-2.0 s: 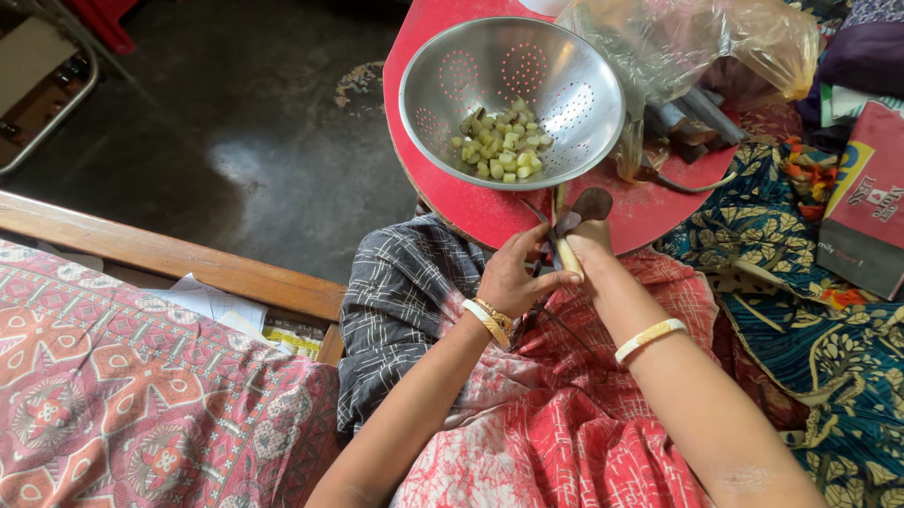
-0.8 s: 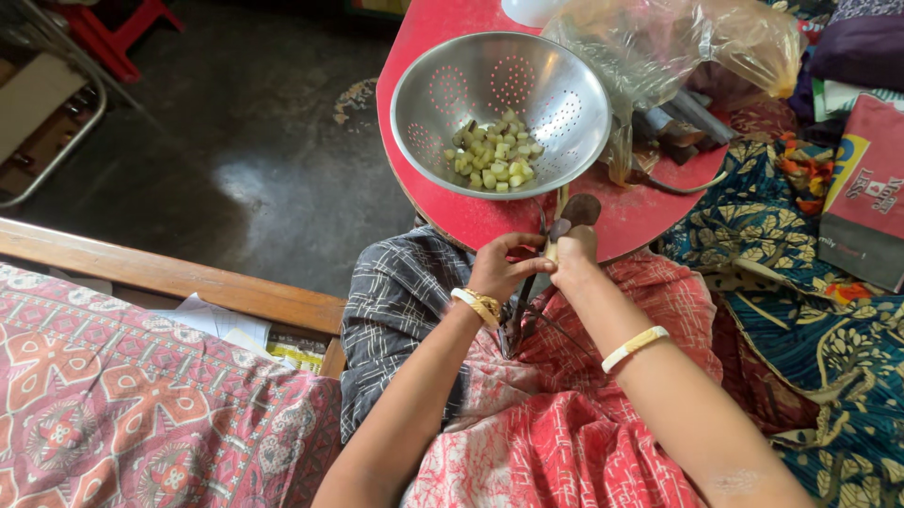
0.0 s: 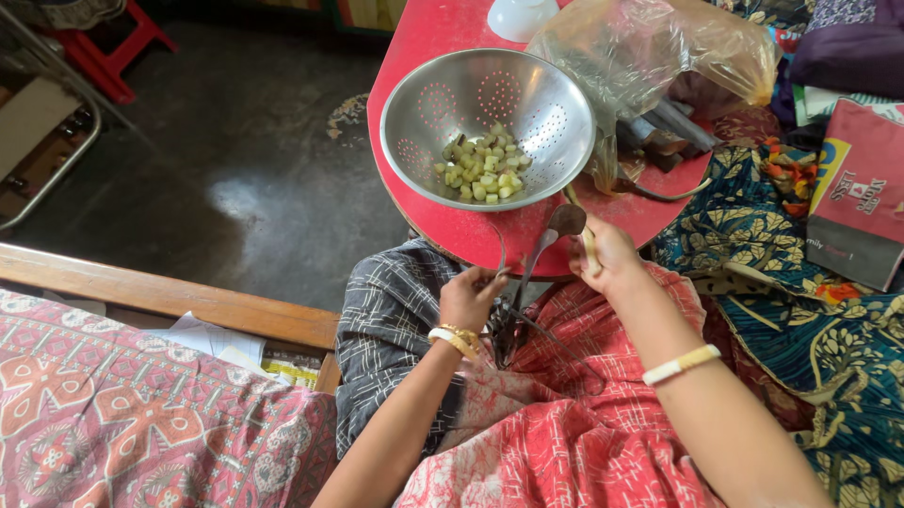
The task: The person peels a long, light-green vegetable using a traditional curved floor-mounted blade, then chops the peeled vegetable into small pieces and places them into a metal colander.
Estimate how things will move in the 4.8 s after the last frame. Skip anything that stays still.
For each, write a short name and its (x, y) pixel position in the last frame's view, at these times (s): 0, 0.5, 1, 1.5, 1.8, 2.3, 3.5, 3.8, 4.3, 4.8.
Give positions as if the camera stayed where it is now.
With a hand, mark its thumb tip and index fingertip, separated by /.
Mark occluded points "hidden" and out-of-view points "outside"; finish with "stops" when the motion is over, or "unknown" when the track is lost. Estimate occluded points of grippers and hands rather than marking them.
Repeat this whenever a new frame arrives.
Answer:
long light-green vegetable stalk: (585, 233) (591, 244) (584, 248) (587, 253) (588, 247) (630, 277) (659, 310) (648, 309) (648, 307) (646, 318)
left hand: (503, 281)/(495, 279) (491, 316)/(493, 313) (487, 300)/(494, 294) (524, 281)/(526, 293) (552, 306)/(543, 296) (520, 290)/(518, 281) (525, 265)/(524, 258) (528, 257)/(535, 252) (537, 249)/(536, 243) (523, 251)/(529, 255)
right hand: (577, 213)/(575, 225) (596, 241)/(588, 249) (583, 253)/(574, 265) (570, 270)/(568, 273) (557, 282)/(559, 284) (540, 300)/(547, 286) (552, 269)/(560, 264) (555, 266)/(556, 250) (554, 254)/(558, 246) (554, 268)/(552, 257)

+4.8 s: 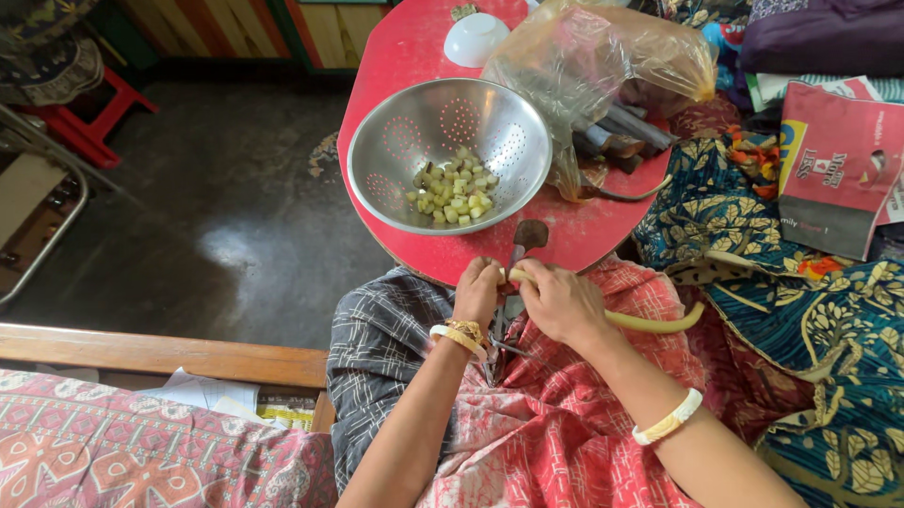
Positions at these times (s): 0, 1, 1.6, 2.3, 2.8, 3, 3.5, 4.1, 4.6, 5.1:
long light-green vegetable stalk: (619, 319) (616, 308) (624, 318) (623, 318) (615, 301) (613, 302) stops
left hand: (496, 266)/(502, 269) (509, 263)/(511, 257) (507, 269)/(498, 271) (490, 165)/(471, 143) (511, 267)/(509, 257) (509, 265)/(509, 255) (506, 268)/(503, 262) (507, 263)/(509, 262) (513, 262)/(509, 257) (514, 269)/(513, 270)

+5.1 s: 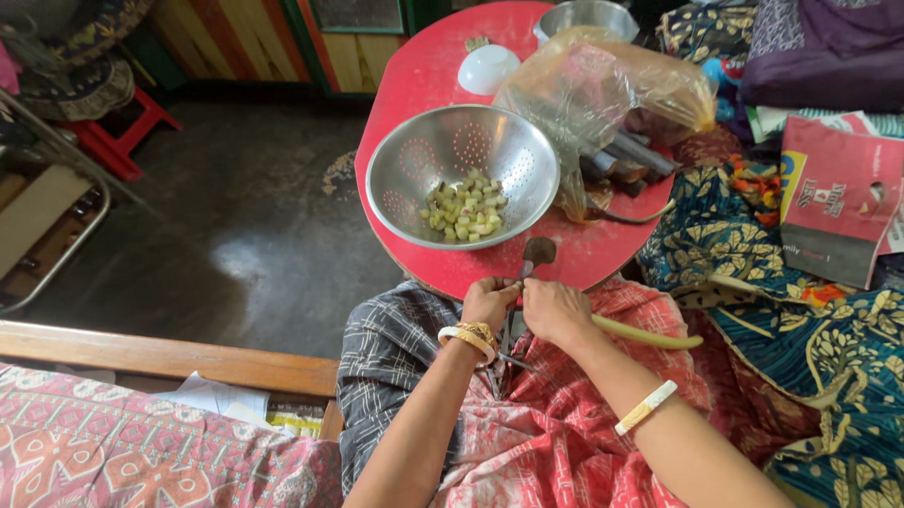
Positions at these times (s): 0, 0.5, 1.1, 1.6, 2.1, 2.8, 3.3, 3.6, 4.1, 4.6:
right hand: (527, 290)/(533, 297) (532, 289)/(539, 286) (530, 282)/(537, 278) (528, 282)/(531, 275) (524, 289)/(529, 284) (527, 286)/(531, 281) (526, 291)/(532, 288) (529, 287)/(538, 285) (527, 292)/(533, 293) (528, 285)/(536, 277)

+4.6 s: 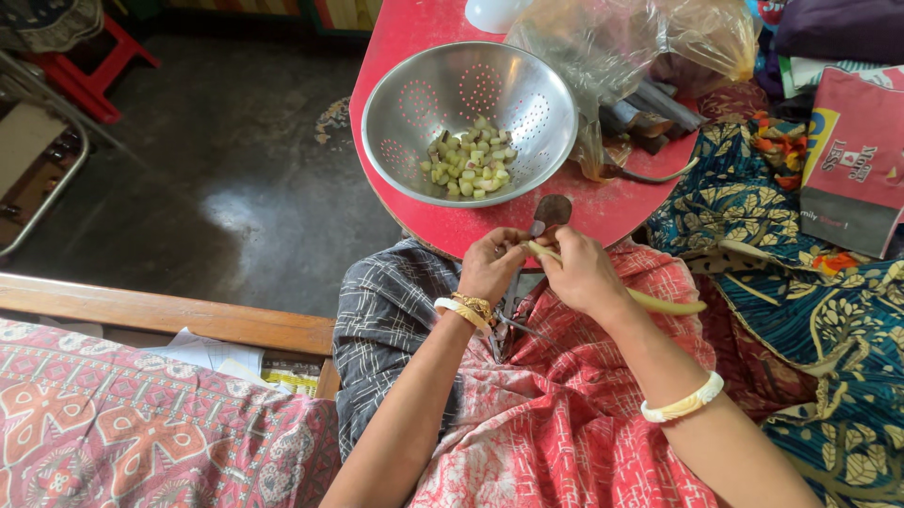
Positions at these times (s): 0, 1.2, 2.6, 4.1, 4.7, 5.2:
left hand: (525, 245)/(527, 238) (525, 244)/(515, 239) (523, 250)/(516, 239) (492, 101)/(488, 91) (528, 249)/(527, 237) (527, 249)/(522, 245)

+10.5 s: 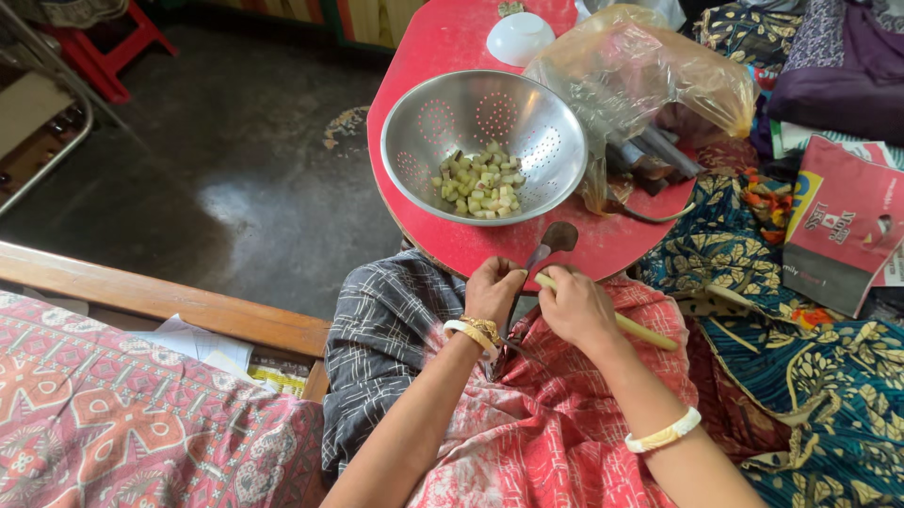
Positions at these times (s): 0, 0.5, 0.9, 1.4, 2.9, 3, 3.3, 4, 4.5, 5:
long light-green vegetable stalk: (616, 319) (615, 317) (615, 317) (610, 320) (554, 286) (553, 286) (562, 283) (572, 297) (587, 351) (599, 306)
right hand: (544, 286)/(547, 278) (543, 277)/(552, 278) (540, 280)/(543, 278) (539, 279)/(542, 270) (537, 284)/(545, 273) (538, 283)/(546, 272) (541, 274)/(559, 275) (540, 273)/(547, 274) (540, 278)/(538, 283) (614, 234)/(603, 246)

